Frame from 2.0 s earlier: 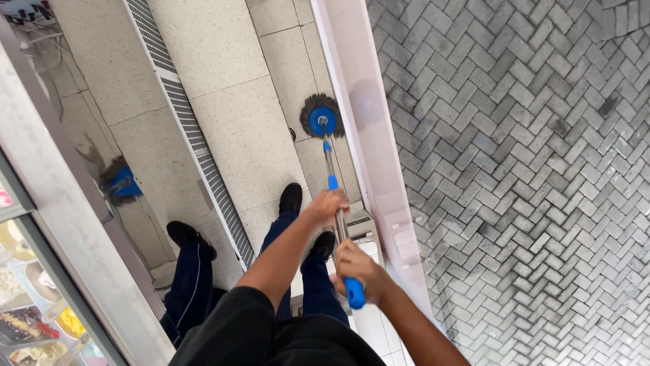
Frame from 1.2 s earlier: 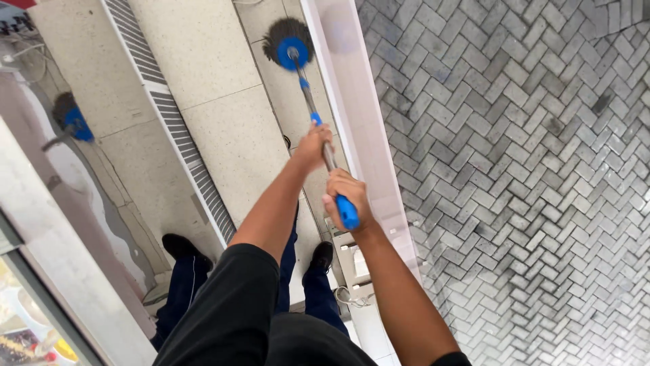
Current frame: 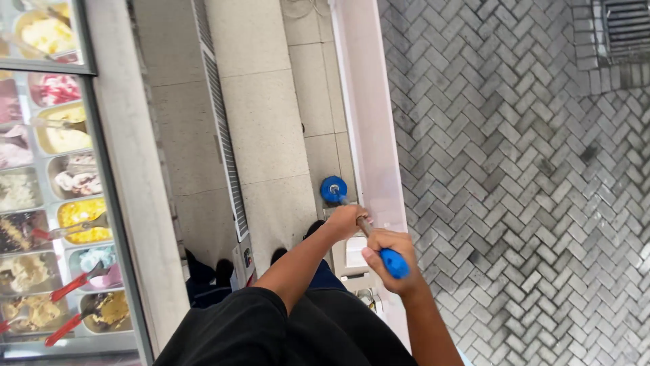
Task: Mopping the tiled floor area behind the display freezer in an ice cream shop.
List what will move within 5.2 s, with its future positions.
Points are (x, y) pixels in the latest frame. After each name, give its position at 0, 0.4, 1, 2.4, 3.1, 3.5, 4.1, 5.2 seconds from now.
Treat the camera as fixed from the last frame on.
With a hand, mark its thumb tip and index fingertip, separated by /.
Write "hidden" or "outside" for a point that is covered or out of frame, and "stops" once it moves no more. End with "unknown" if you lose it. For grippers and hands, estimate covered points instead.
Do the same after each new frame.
spin mop with blue head and metal handle: (346, 204) (313, 184) (276, 238) (286, 271) (289, 255) (318, 341) (277, 285) (272, 274)
left hand: (361, 222)/(363, 222) (354, 202)/(347, 207) (324, 251)/(312, 258) (332, 298)/(321, 293) (318, 250)/(309, 251) (353, 322)/(343, 331) (298, 269)/(293, 273) (301, 267)/(298, 270)
right hand: (363, 247)/(379, 263) (343, 321)/(365, 321) outside outside outside outside outside outside

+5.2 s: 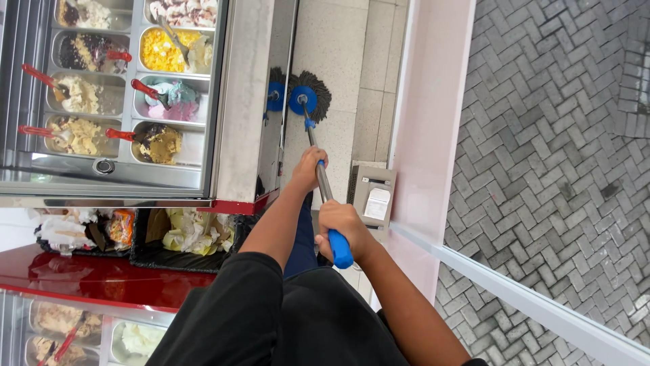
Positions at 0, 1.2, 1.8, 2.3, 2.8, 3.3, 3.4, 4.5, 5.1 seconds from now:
spin mop with blue head and metal handle: (313, 142) (349, 219) (333, 207) (322, 206) (302, 262) (355, 306) (357, 306) (331, 281) (324, 274)
left hand: (326, 167)/(323, 167) (355, 238)/(356, 235) (344, 227)/(343, 226) (339, 215)/(338, 211) (339, 242)/(332, 246) (357, 260)/(345, 262) (356, 259)/(346, 264) (349, 291)/(343, 294) (346, 275)/(347, 278)
right hand: (312, 234)/(329, 241) outside (350, 365)/(360, 358) outside/(339, 357) outside outside outside outside (338, 347)/(351, 356)

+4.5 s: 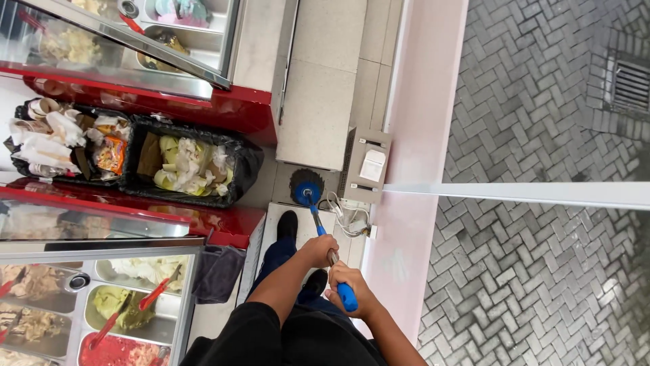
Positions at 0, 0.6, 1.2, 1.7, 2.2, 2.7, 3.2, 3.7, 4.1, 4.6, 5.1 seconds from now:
spin mop with blue head and metal handle: (321, 230) (314, 225) (339, 237) (380, 188) (373, 284) (335, 325) (317, 298) (326, 288) (310, 297) (316, 274) (309, 198)
left hand: (333, 257)/(328, 259) (331, 242)/(332, 244) (342, 235)/(343, 236) (376, 187)/(372, 183) (376, 264)/(367, 267) (350, 296)/(338, 301) (331, 275)/(323, 281) (345, 289)/(339, 293) (336, 302)/(326, 304) (330, 288)/(319, 292) (308, 214)/(317, 212)
right hand: (323, 289)/(335, 293) (328, 263)/(339, 271) (333, 253)/(345, 266) (404, 176)/(405, 196) outside outside outside outside outside outside (305, 311)/(316, 315)

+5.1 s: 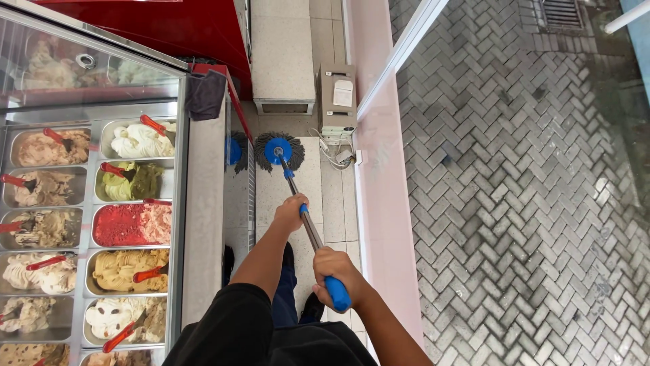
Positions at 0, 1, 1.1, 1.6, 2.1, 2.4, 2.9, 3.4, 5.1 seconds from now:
spin mop with blue head and metal handle: (296, 191) (298, 217) (293, 209) (295, 189) (288, 180) (292, 171) (302, 194) (291, 194) (290, 191)
left hand: (299, 215)/(307, 210) (311, 239)/(308, 240) (300, 232)/(305, 231) (316, 198)/(320, 193) (313, 187)/(309, 191) (315, 188)/(312, 189) (321, 221)/(308, 220) (301, 221)/(302, 223) (316, 212)/(312, 216)
right hand: (313, 286)/(324, 288) (319, 315)/(331, 319) (306, 310)/(321, 317) (317, 270)/(332, 272) (305, 246)/(315, 252) (299, 244)/(315, 248) unknown

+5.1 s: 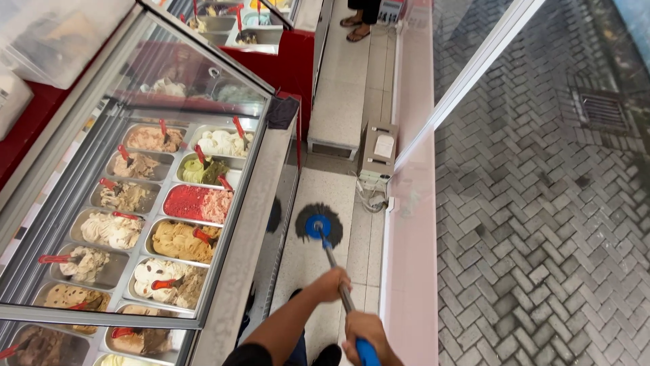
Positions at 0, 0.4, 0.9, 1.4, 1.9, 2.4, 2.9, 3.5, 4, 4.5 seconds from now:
spin mop with blue head and metal handle: (333, 263) (329, 251) (335, 275) (336, 326) (325, 267) (316, 325) (290, 295) (305, 340) (294, 355) (296, 281)
left hand: (349, 291)/(346, 294) (347, 277)/(342, 276) (356, 310)/(344, 306) outside (332, 299)/(330, 296) (341, 360)/outside (298, 328)/(300, 322) outside outside (324, 314)/(313, 311)
right hand: (340, 340)/(349, 347) (337, 316)/(347, 325) (355, 340)/(368, 351) outside (326, 341)/(337, 353) outside outside outside outside (291, 357)/outside

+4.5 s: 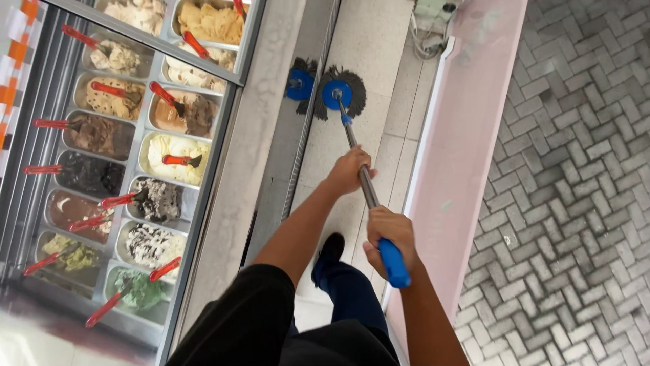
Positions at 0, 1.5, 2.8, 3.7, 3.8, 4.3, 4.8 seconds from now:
spin mop with blue head and metal handle: (353, 143) (381, 165) (415, 186) (484, 328) outside outside outside
left hand: (377, 174)/(365, 171) (403, 181)/(394, 178) (401, 166)/(400, 167) (416, 269)/(416, 261) (420, 316)/(422, 304) outside outside
right hand: (361, 240)/(378, 249) (393, 302)/(403, 308) outside outside outside outside outside

